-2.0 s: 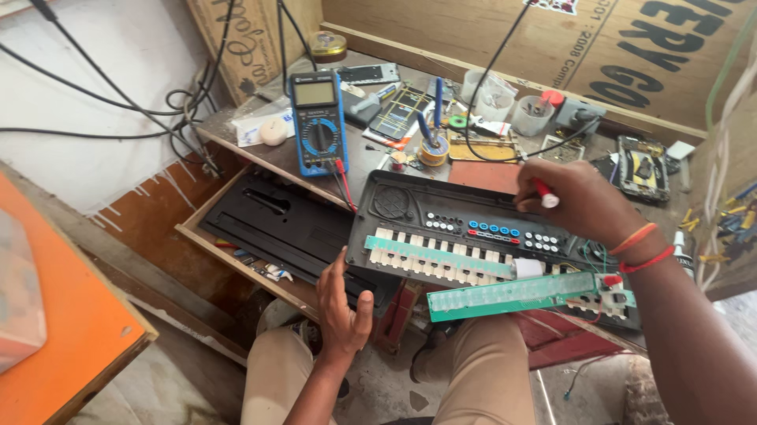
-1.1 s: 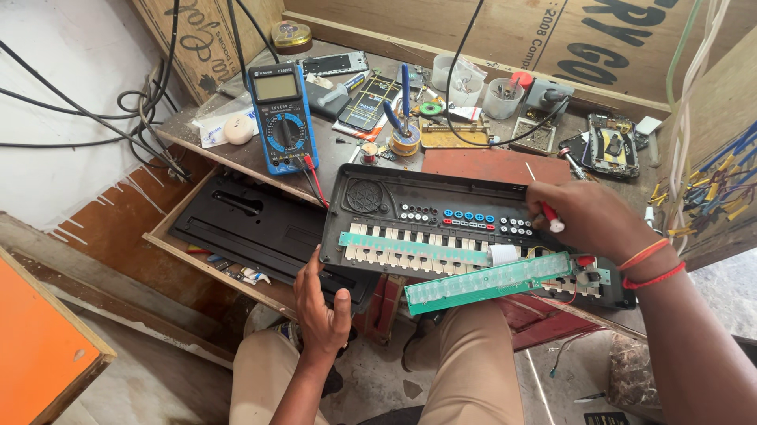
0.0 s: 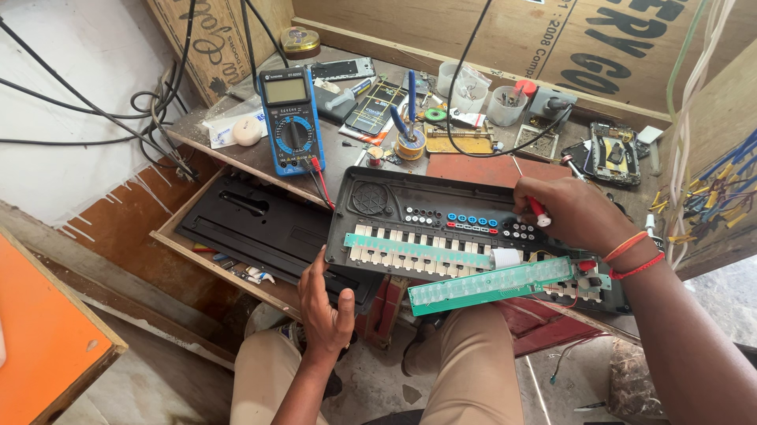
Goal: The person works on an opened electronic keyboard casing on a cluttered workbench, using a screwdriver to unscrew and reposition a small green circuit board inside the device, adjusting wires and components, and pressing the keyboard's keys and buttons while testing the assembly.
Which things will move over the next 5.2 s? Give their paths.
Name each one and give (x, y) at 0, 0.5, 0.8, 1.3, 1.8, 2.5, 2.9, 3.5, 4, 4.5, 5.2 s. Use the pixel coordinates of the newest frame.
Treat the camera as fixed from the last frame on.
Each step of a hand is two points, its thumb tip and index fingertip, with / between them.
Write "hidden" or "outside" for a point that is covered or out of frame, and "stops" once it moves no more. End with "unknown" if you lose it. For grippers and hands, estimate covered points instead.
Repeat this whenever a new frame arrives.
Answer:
red-handled screwdriver: (533, 203) (548, 210) (550, 205) (523, 208) (521, 213) (542, 205) (542, 208) (550, 218) (535, 211) (511, 213) (546, 199)
right hand: (536, 218)/(525, 204) (548, 231)/(544, 215) (541, 230)/(542, 209) (518, 229)/(515, 211) (531, 222)/(513, 213) (546, 222)/(534, 208) (538, 225)/(533, 208) (557, 232)/(546, 218) (532, 233)/(531, 216) (500, 233)/(513, 213) (530, 216)/(544, 198)

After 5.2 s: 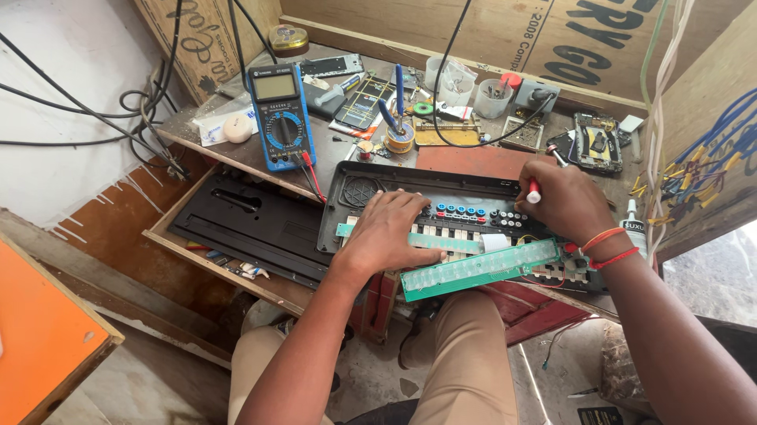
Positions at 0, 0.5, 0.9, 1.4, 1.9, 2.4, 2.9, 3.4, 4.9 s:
red-handled screwdriver: (533, 189) (543, 206) (543, 195) (509, 200) (525, 183) (537, 188) (529, 205) (530, 207) (567, 236)
right hand: (518, 205)/(531, 188) (527, 226)/(540, 203) (523, 212)/(537, 196) (497, 221)/(507, 202) (510, 199)/(524, 179) (523, 208)/(535, 188) (529, 223)/(530, 204) (534, 218)/(529, 198) (547, 240)/(540, 218)

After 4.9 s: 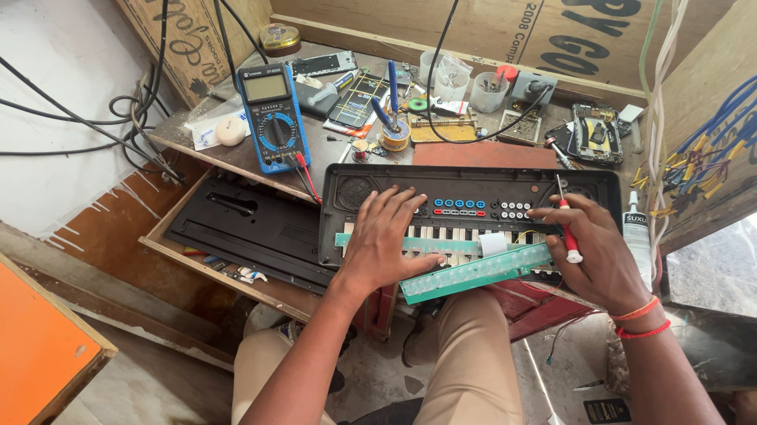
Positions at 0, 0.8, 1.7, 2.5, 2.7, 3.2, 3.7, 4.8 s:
red-handled screwdriver: (568, 230) (561, 227) (587, 217) (595, 215) stops
left hand: (441, 263)/(420, 195) (438, 260)/(421, 194) (442, 312)/(406, 249) (431, 303)/(423, 261) (439, 307)/(426, 263) (358, 230)/(321, 198) (364, 231)/(320, 198) (452, 315)/(427, 254)
right hand: (548, 235)/(540, 213) (532, 249)/(536, 214) (556, 227)/(568, 202) (565, 224)/(578, 200) stops

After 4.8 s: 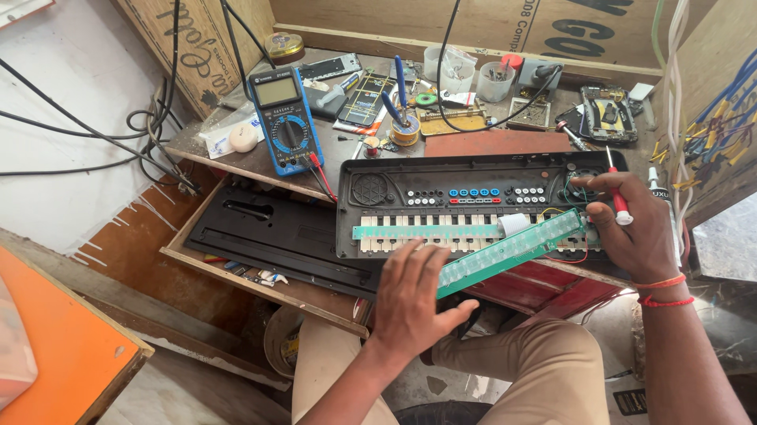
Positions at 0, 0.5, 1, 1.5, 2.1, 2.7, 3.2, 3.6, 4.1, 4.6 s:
red-handled screwdriver: (617, 195) (618, 194) (615, 195) (613, 191) (615, 192) (580, 166) (570, 173) (559, 173) (554, 178) (557, 182)
long green circuit board: (506, 253) (509, 251) (497, 214) (478, 190) (483, 188) (485, 188) (488, 188) (482, 192) stops
left hand: (476, 306)/(446, 246) (469, 283)/(459, 247) (459, 235)/(445, 227) (444, 188)/(430, 191) (444, 179)/(432, 182) (445, 174)/(432, 175) (448, 178)/(432, 178) (405, 175)/(405, 169) (397, 186)/(394, 168) (383, 174)/(374, 152)
right hand: (585, 202)/(596, 182) (586, 203)/(597, 182) (584, 201)/(595, 184) (566, 210)/(595, 183) (565, 209)/(596, 182) (555, 195)/(560, 164) (557, 192)/(550, 172) (548, 198)/(547, 175) (545, 198)/(537, 177) (551, 200)/(536, 180)

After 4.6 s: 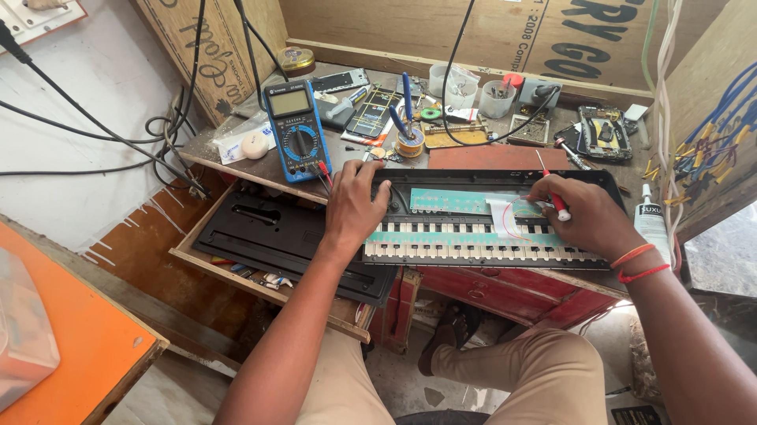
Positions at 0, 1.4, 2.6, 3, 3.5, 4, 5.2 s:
left hand: (387, 183)/(379, 163) (410, 227)/(408, 200) (405, 230)/(408, 207) (405, 230)/(406, 206) (408, 229)/(404, 207) (406, 232)/(403, 211) (389, 213)/(394, 203)
right hand: (550, 214)/(535, 194) (559, 209)/(540, 181) (541, 207)/(543, 189) (537, 210)/(541, 192) (536, 212)/(542, 191) (538, 211)/(543, 191) (545, 205)/(545, 181)

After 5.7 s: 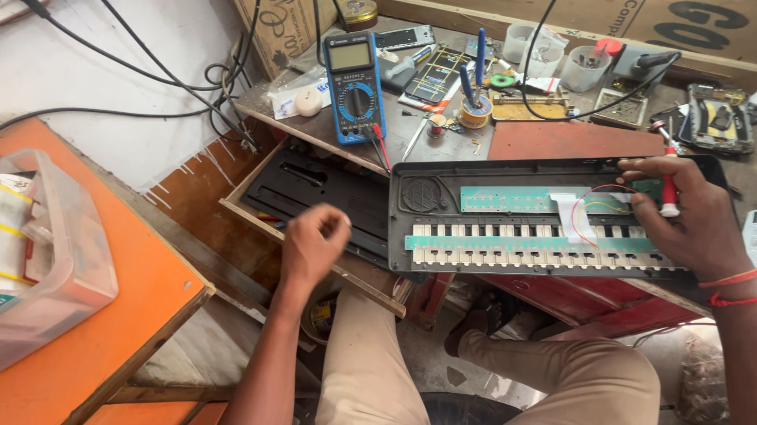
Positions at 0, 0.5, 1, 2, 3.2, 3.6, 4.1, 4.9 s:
red-handled screwdriver: (668, 179) (673, 180) (669, 179) (665, 178) (655, 193) stops
left hand: (345, 220)/(345, 221) (371, 266)/(373, 262) (374, 267)/(374, 262) (374, 212)/(377, 209) (456, 210)/(469, 176) (448, 211)/(477, 177) (457, 214)/(490, 175) (459, 218)/(460, 210)
right hand: (637, 194)/(647, 165) (635, 191)/(652, 171) (634, 194)/(649, 173) (630, 193)/(642, 164) (612, 218)/(625, 184) stops

